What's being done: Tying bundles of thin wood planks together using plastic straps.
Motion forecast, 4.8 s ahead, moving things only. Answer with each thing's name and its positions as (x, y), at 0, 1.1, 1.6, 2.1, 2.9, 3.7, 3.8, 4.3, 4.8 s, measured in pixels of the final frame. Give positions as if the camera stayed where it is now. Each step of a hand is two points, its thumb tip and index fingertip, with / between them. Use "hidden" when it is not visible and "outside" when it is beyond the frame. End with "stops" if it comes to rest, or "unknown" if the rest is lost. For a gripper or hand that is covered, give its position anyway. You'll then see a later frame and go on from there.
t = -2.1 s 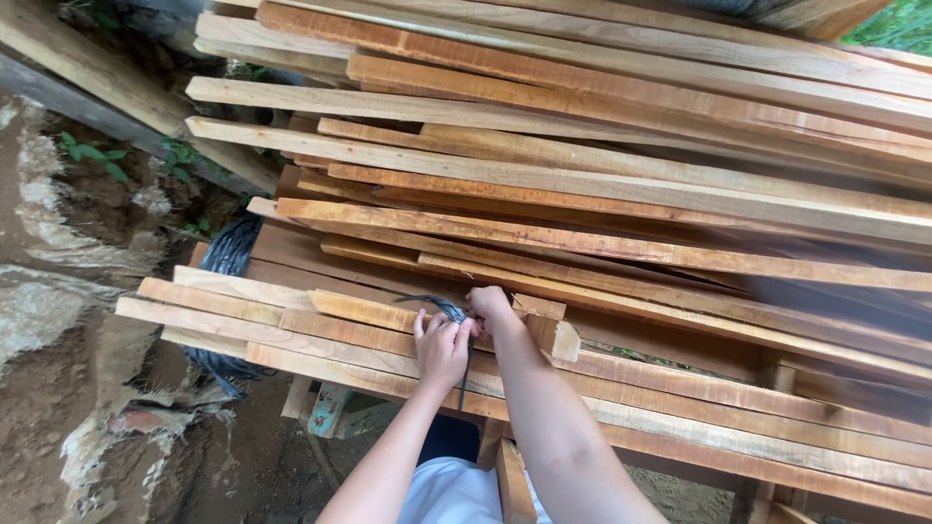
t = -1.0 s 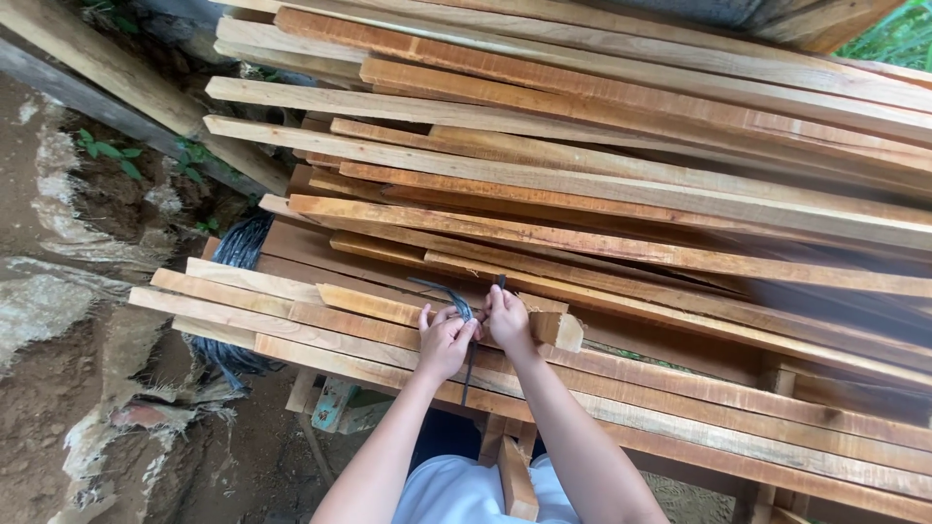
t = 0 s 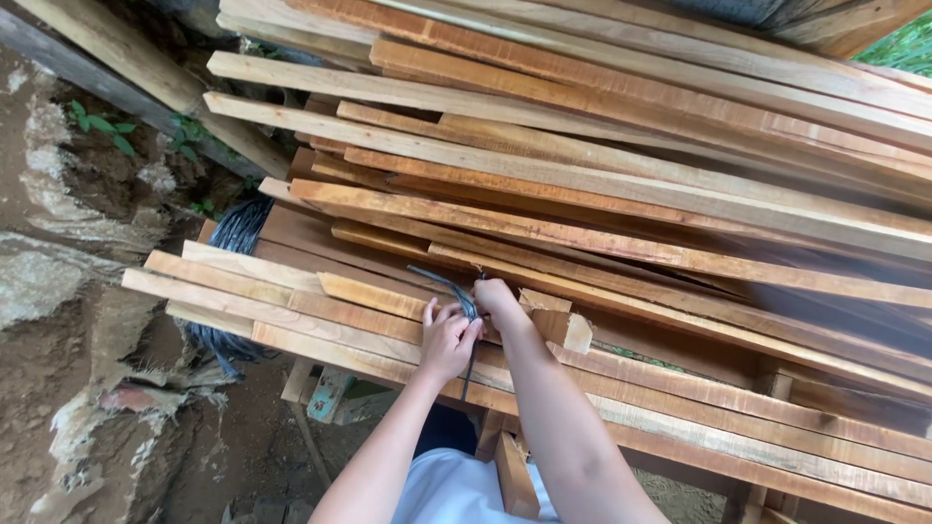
left hand: (480, 321)/(477, 342) (487, 323)/(485, 316) (485, 327)/(484, 318) (475, 312)/(476, 314) (477, 325)/(469, 342) (487, 327)/(479, 344) (488, 328)/(476, 336) (479, 320)/(479, 317) (477, 302)/(475, 320)
right hand: (479, 287)/(475, 298) (480, 290)/(473, 295) (488, 306)/(485, 315) (480, 314)/(483, 312) (485, 283)/(476, 295) (478, 297)/(478, 301) (474, 295)/(474, 302) (479, 288)/(473, 295) (474, 295)/(470, 300)

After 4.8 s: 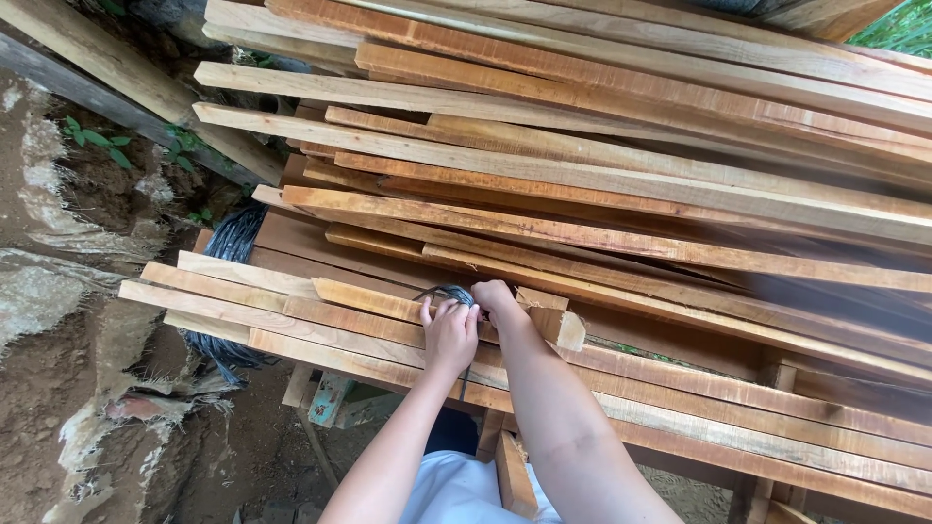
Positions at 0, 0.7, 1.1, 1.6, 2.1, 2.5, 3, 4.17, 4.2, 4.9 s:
left hand: (476, 307)/(474, 325) (477, 308)/(473, 329) (475, 310)/(475, 329) (476, 313)/(476, 330) (480, 314)/(478, 334) (490, 332)/(484, 340) (485, 325)/(484, 344) (475, 293)/(468, 304) (476, 290)/(468, 301) (473, 309)/(478, 297)
right hand: (474, 297)/(470, 302) (484, 283)/(477, 301) (482, 310)/(477, 319) (483, 289)/(474, 301) (495, 281)/(484, 292) (478, 296)/(478, 301) (488, 277)/(476, 287) (480, 300)/(481, 298) stops

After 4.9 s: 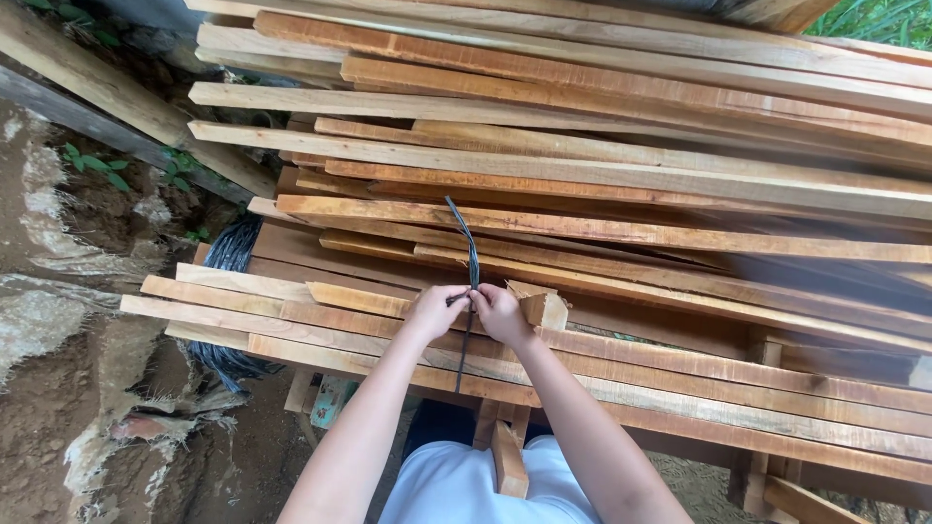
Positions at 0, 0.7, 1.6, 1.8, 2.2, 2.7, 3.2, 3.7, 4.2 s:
right hand: (473, 294)/(469, 306) (473, 293)/(467, 301) (476, 307)/(467, 296) (477, 307)/(464, 297) (474, 309)/(475, 309) (474, 307)/(474, 294) (476, 311)/(474, 305) (478, 316)/(471, 295) (477, 303)/(471, 300)

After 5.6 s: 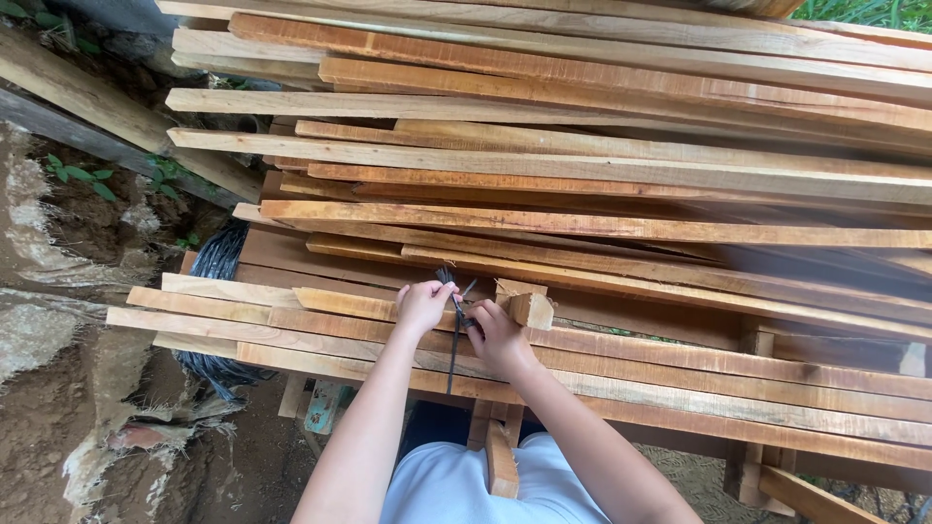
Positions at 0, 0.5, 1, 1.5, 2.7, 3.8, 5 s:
left hand: (456, 284)/(454, 298) (460, 275)/(462, 285) (459, 271)/(469, 282) (468, 266)/(468, 275) (466, 306)/(460, 309) (446, 407)/(445, 335) (416, 403)/(406, 349)
right hand: (470, 325)/(469, 322) (461, 335)/(471, 336) (453, 345)/(464, 344) (464, 284)/(463, 284) (466, 265)/(456, 276) (473, 412)/(466, 341) (426, 366)/(432, 352)

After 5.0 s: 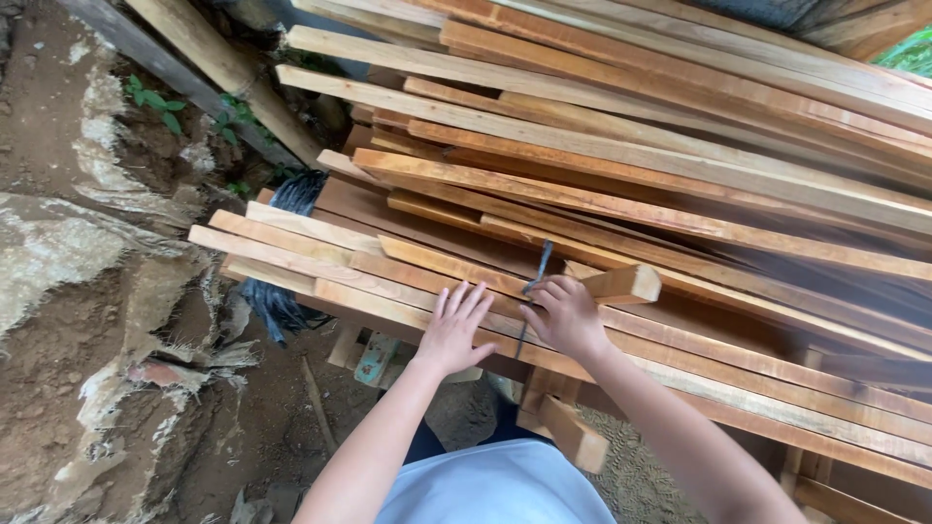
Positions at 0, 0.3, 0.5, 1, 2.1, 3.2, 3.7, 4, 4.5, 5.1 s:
black plastic strap: hidden hidden hidden hidden (275, 289) (344, 312) (429, 353) (489, 358) (581, 428) (772, 475)
left hand: (493, 350)/(490, 299) (389, 301)/(381, 263) (349, 297)/(347, 263) (251, 291)/(252, 284) (271, 282)/(274, 282) (327, 308)/(339, 307) (434, 361)/(432, 351) (483, 412)/(484, 402) (532, 412)/(532, 401) (751, 456)/(743, 428)
right hand: (520, 310)/(528, 298) (405, 290)/(407, 271) (331, 275)/(336, 259) (299, 250)/(300, 250) (274, 296)/(284, 296) (354, 316)/(345, 322) (435, 360)/(423, 350) (492, 348)/(479, 338) (591, 387)/(576, 371) (789, 440)/(773, 424)

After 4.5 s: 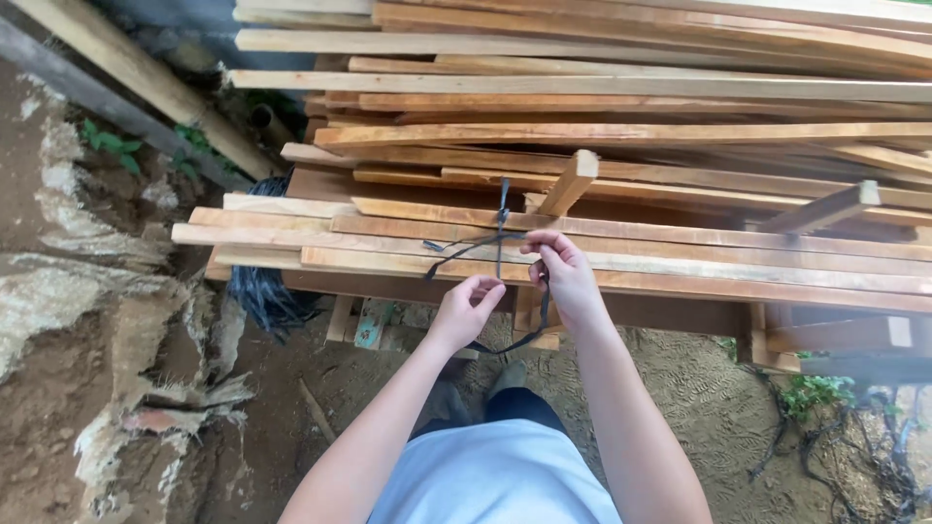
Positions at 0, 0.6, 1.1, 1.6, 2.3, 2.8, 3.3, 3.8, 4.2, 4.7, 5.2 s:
black plastic strap: (545, 284) (717, 293) (779, 262) (727, 217) (749, 234) (736, 229) (751, 215) (711, 247) (726, 240) (728, 237) (653, 337)
left hand: (503, 291)/(502, 286) (689, 266)/(681, 252) (717, 305)/(688, 258) (683, 305)/(701, 257) (683, 305)/(707, 258) (688, 305)/(708, 256) (739, 265)/(715, 246) (703, 225)/(711, 236) (739, 273)/(729, 278) (716, 271)/(719, 280) (669, 200)/(671, 200)
right hand: (545, 246)/(529, 234) (722, 258)/(708, 251) (785, 261)/(771, 254) (722, 220)/(713, 215) (714, 214)/(719, 238) (709, 215)/(714, 240) (748, 217)/(758, 192) (725, 268)/(713, 256) (724, 242)/(706, 243) (744, 230)/(724, 227) (656, 323)/(644, 326)

